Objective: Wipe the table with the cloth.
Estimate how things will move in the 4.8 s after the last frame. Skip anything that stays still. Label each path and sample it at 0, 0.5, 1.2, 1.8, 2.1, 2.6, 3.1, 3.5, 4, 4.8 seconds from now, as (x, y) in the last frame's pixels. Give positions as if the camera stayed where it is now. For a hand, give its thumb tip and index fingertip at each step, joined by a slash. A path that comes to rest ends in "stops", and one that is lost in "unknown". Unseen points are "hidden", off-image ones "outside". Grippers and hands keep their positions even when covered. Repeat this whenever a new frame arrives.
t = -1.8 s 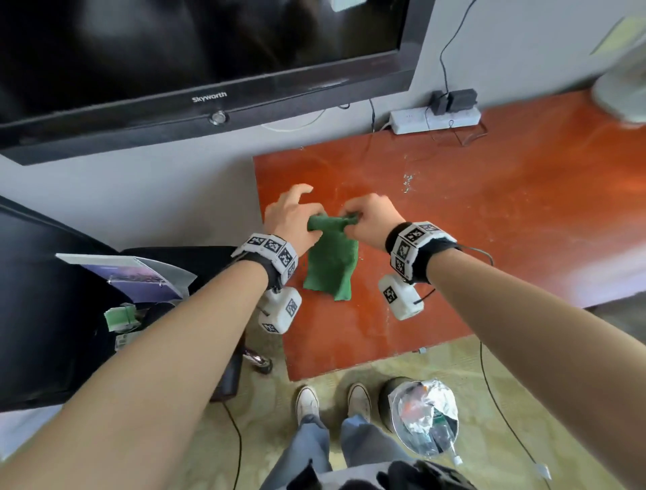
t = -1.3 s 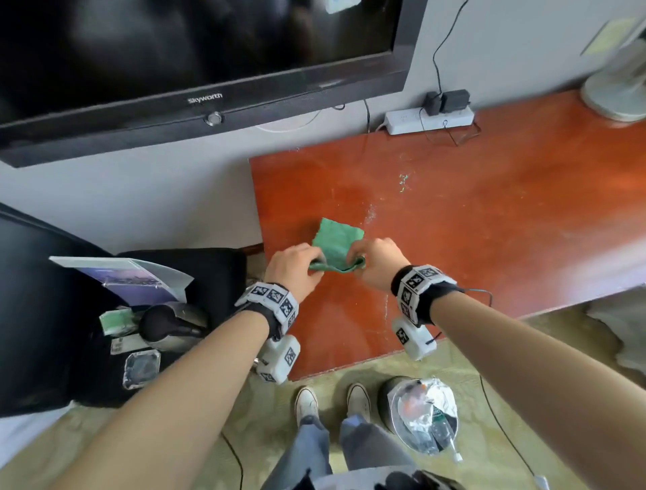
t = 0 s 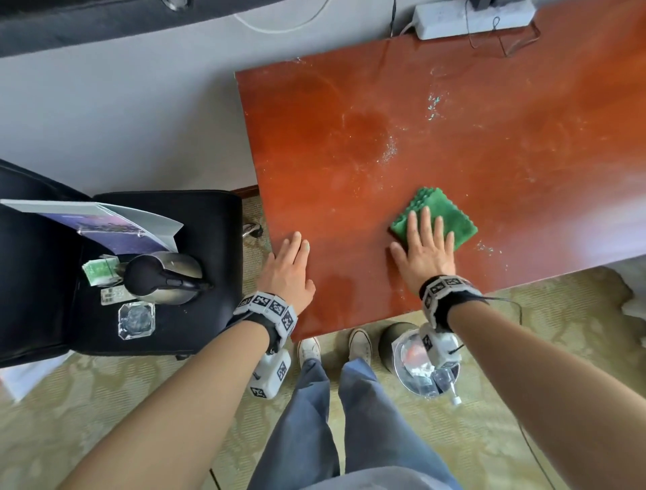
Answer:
green cloth: (434, 220) (426, 256) (337, 302) (297, 279) (320, 239) (304, 230) (412, 180) (443, 135) (306, 128) (265, 76)
left hand: (309, 276)/(304, 238) (296, 325)/(285, 287) (294, 360)/(281, 310) (264, 337)/(267, 293) (269, 321)/(279, 276) (250, 292)/(268, 250) (266, 228)/(279, 192) (271, 195)/(281, 166) (270, 204)/(272, 170) (266, 177)/(261, 152)
right hand: (394, 244)/(414, 215) (392, 275)/(400, 252) (318, 337)/(318, 298) (287, 309)/(278, 273) (300, 269)/(300, 232) (292, 257)/(288, 220) (376, 193)/(394, 166) (413, 152)/(425, 125) (305, 157)/(289, 126) (254, 104)/(246, 73)

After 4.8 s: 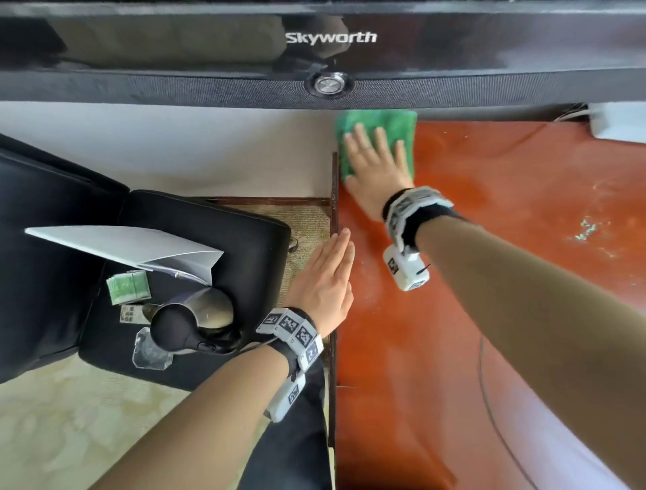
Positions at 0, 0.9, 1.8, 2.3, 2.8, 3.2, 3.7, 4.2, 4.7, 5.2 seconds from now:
green cloth: (376, 142) (527, 150) (365, 275) (363, 265) (342, 237) (434, 183) (458, 325) (508, 335) (444, 297) (490, 396)
left hand: (348, 281)/(347, 242) (355, 280)/(350, 238) (345, 327)/(326, 294) (357, 364)/(347, 317) (367, 347)/(356, 299) (372, 342)/(362, 297) (361, 433)/(355, 374) (355, 461)/(351, 407) (351, 454)/(351, 405) (358, 483)/(347, 424)
right hand: (352, 175)/(353, 131) (480, 164)/(505, 132) (358, 314)/(343, 272) (350, 303)/(335, 264) (329, 272)/(316, 235) (398, 213)/(409, 170) (424, 350)/(434, 304) (464, 346)/(488, 308) (411, 319)/(422, 277) (455, 416)/(465, 371)

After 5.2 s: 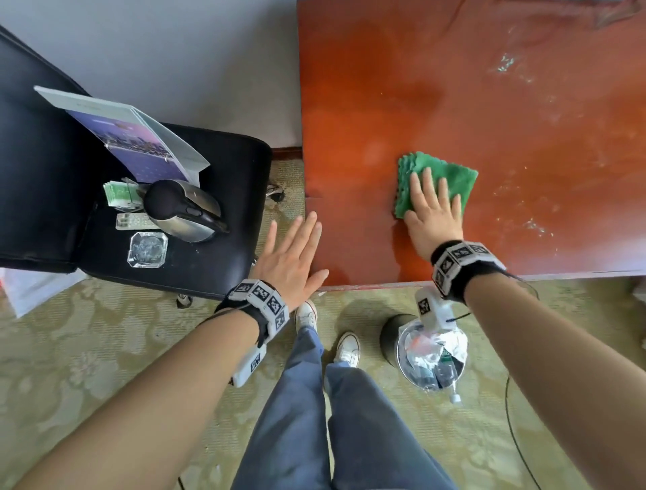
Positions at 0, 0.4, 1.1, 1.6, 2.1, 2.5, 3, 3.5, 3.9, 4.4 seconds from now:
green cloth: (435, 186) (405, 233) (581, 240) outside (547, 198) (484, 171) (523, 146) (571, 68) (599, 41) (469, 44)
left hand: (328, 267)/(315, 222) (331, 293)/(315, 241) (372, 299)/(361, 239) (462, 284)/(428, 227) (471, 235)/(444, 188) (448, 178)/(438, 143) (462, 186)/(439, 145) (471, 160)/(441, 131) (473, 140)/(434, 121) (438, 137)/(409, 111)
right hand: (409, 213)/(414, 174) (386, 261)/(386, 220) (539, 250)/(560, 222) (606, 249)/(626, 220) (523, 221)/(525, 183) (461, 209)/(457, 169) (492, 179)/(500, 137) (536, 96)/(545, 61) (568, 71)/(575, 35) (459, 72)/(450, 37)

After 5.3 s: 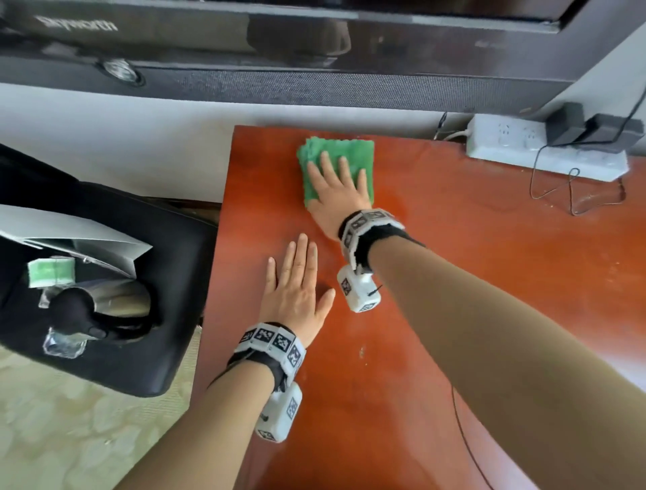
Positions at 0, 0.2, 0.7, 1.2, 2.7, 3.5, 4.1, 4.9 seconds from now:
green cloth: (337, 170) (373, 147) (429, 196) (406, 273) (322, 293) (355, 285) (296, 178) (257, 199)
left hand: (331, 286)/(308, 245) (329, 287)/(309, 245) (332, 293)/(310, 249) (342, 338)/(312, 296) (389, 323)/(348, 280) (369, 346)/(379, 294) (330, 219)/(324, 177) (305, 240)/(284, 195)
right hand: (313, 200)/(313, 162) (343, 179)/(347, 140) (418, 223)/(406, 185) (392, 307)/(386, 263) (465, 280)/(452, 242) (414, 247)/(401, 220) (398, 230)/(390, 200) (380, 232)/(370, 196)

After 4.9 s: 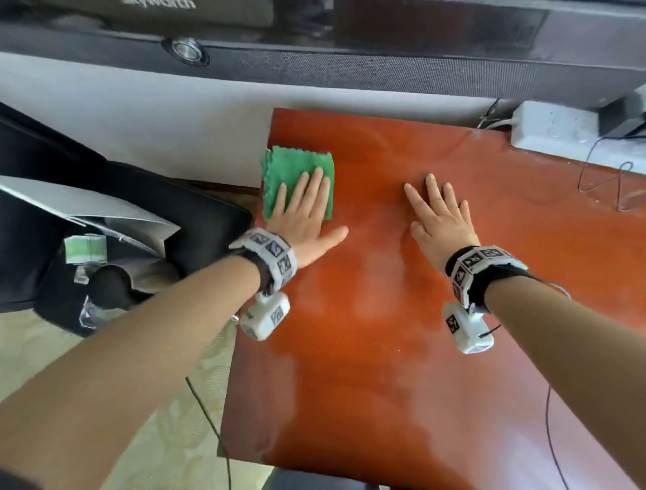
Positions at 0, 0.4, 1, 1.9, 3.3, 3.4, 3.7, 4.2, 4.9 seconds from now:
green cloth: (298, 183) (292, 175) (296, 291) (364, 311) (586, 271) (588, 254) (566, 224) (565, 178) outside
thin black cable: (624, 170) (624, 170) (624, 170) (624, 170) (624, 170) (624, 170) outside outside outside
left hand: (344, 226)/(323, 180) (338, 206)/(320, 168) (334, 355)/(322, 294) (312, 311)/(294, 279) (570, 227)/(546, 217) (600, 192)/(562, 187) (613, 141)/(622, 152) (611, 131)/(621, 145) (606, 164)/(613, 171)
right hand: (417, 221)/(409, 184) (413, 235)/(408, 195) (413, 239)/(408, 199) (347, 358)/(338, 314) (560, 308)/(562, 263) (562, 291)/(571, 246) (542, 256)/(543, 215) (536, 211)/(533, 171) outside

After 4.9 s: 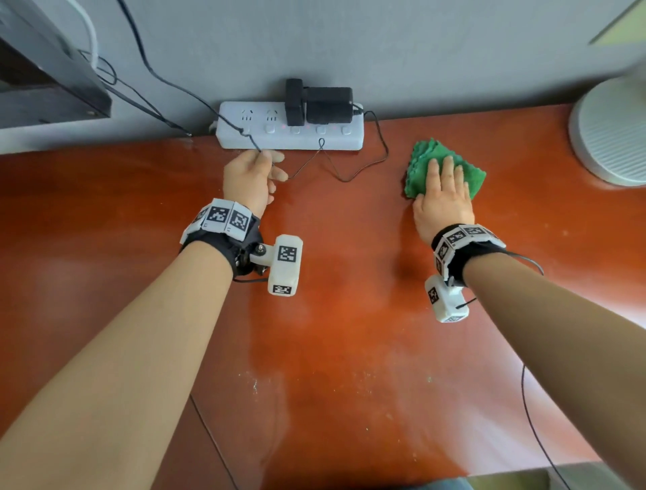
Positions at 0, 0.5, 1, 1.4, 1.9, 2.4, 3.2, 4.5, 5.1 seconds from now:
green cloth: (442, 173) (415, 214) (396, 162) (463, 124) (460, 239) (376, 360) (365, 370) (488, 394) (614, 396)
thin black cable: (320, 145) (311, 149) (312, 141) (316, 153) (336, 187) (336, 187) (336, 187) (336, 187) hidden
left hand: (265, 154)/(281, 159) (362, 197)/(353, 173) (354, 153)/(346, 153) (344, 196)/(340, 184) (345, 291)/(332, 259) (316, 369)/(313, 333) (251, 423)/(223, 391) (242, 435)/(209, 403) (411, 436)/(379, 399)
right hand: (422, 196)/(437, 161) (420, 243)/(403, 203) (378, 196)/(377, 152) (445, 148)/(450, 108) (442, 273)/(434, 234) (367, 408)/(350, 366) (346, 401)/(347, 356) (448, 410)/(466, 371) (572, 407)/(591, 370)

